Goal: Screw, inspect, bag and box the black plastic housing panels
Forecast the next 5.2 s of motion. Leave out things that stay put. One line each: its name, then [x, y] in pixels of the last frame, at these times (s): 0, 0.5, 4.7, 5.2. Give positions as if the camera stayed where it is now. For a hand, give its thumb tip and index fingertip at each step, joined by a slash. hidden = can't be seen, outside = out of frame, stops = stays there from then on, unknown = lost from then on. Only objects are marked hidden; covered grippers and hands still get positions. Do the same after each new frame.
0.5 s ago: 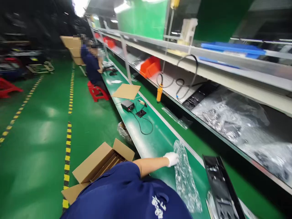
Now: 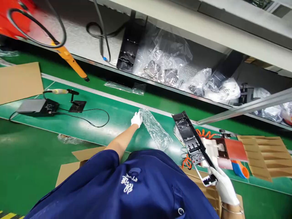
black plastic housing panel: [194, 148] [185, 143] hidden [198, 160]
long clear plastic bag: [155, 129] [161, 133] hidden hidden
left hand: [145, 119]/[142, 115] [151, 108]/[163, 109] unknown
right hand: [209, 167]/[206, 167] [214, 167]/[210, 161] unknown

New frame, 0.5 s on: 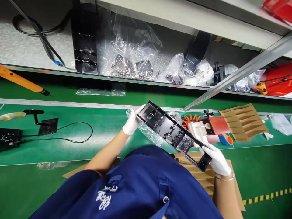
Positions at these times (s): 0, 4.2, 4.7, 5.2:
black plastic housing panel: [172, 134] hidden [183, 149] [184, 150]
long clear plastic bag: [148, 131] hidden hidden [148, 123]

